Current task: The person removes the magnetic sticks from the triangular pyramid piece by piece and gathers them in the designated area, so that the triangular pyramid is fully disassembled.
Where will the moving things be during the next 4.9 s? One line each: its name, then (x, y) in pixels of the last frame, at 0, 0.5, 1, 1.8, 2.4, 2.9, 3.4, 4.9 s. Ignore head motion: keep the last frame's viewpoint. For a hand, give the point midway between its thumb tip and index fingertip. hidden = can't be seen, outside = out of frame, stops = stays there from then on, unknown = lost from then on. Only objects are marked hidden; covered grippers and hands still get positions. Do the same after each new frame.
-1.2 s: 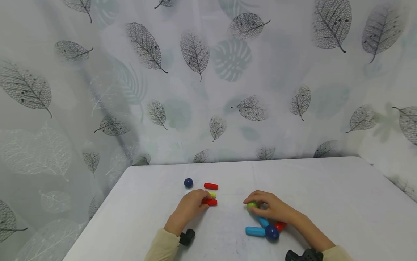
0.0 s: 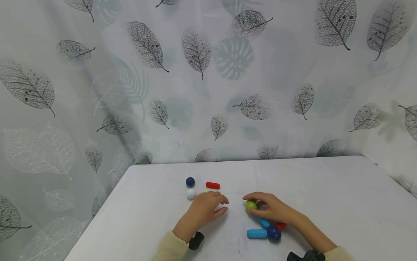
green ball: (251, 207) (248, 210) (238, 217) (233, 217) (217, 202) (201, 198) (193, 203) (184, 207)
light blue magnetic stick: (264, 223) (259, 219) (252, 217) (250, 217) (251, 218) stops
dark blue ball: (274, 233) (274, 234) hidden hidden hidden hidden hidden (270, 221)
red magnetic stick: (281, 226) (279, 226) (272, 218) (258, 201) stops
left hand: (229, 207) (235, 213) (242, 219) (240, 220) (223, 205) (207, 201) (198, 205) (198, 199)
right hand: (248, 206) (255, 217) (246, 220) (244, 222) (244, 222) (245, 222) (245, 222) (260, 214)

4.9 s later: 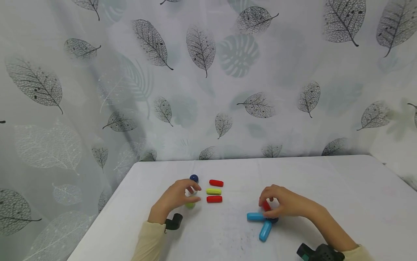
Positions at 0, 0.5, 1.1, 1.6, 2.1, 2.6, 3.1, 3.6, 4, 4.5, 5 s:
light blue magnetic stick: (256, 217) (251, 214) (240, 215) (236, 217) (235, 218) (228, 213) (216, 206) stops
light blue magnetic stick: (266, 231) (256, 228) (246, 228) (242, 231) (243, 232) (244, 231) (245, 230) (245, 230) (244, 228) (239, 224) (237, 222)
dark blue ball: (273, 219) (266, 215) (255, 215) (251, 217) (251, 218) (253, 216) (254, 215) (254, 216) (255, 215) (252, 215) (250, 217)
red magnetic stick: (266, 206) (265, 207) (250, 201) (247, 202) (245, 202) (247, 201) (248, 200) (248, 200) (250, 199) hidden hidden
left hand: (202, 196) (209, 199) (230, 214) (241, 221) (240, 220) (233, 216) (219, 210) (216, 211) (218, 207) (232, 212) (243, 224)
right hand: (263, 212) (262, 218) (252, 220) (249, 224) (248, 223) (250, 222) (251, 222) (252, 221) (253, 221) (251, 220) (248, 223)

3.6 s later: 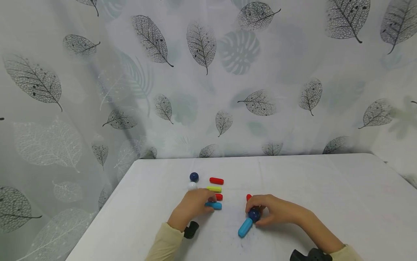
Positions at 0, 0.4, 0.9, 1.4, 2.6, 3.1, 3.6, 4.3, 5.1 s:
light blue magnetic stick: (246, 228) (244, 226) (240, 222) (237, 220) (220, 216) (211, 215) stops
dark blue ball: (255, 214) (255, 213) (253, 213) (250, 215) (250, 215) (251, 216) (247, 217) (241, 217) (234, 227)
red magnetic stick: (249, 198) (251, 197) hidden hidden hidden (253, 207) (256, 210) (255, 216) (247, 224)
left hand: (216, 208) (218, 205) (233, 210) (243, 222) (226, 219) (218, 218) (218, 218) (228, 218) (240, 230)
right hand: (252, 219) (253, 219) (251, 218) (248, 221) (248, 220) (255, 211) (255, 214) (249, 219) (243, 228)

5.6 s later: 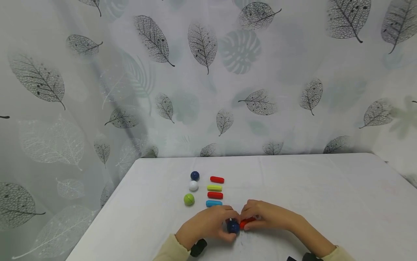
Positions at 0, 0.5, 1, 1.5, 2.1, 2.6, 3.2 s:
dark blue ball: (233, 226) (226, 224) (201, 215) (185, 213) stops
red magnetic stick: (247, 223) (248, 222) (248, 221) (248, 222) (246, 222) (240, 225) (226, 227)
left hand: (240, 230) (231, 228) (206, 218) (191, 215) stops
right hand: (243, 227) (245, 227) (244, 227) (245, 227) (245, 226) (240, 228) (226, 230)

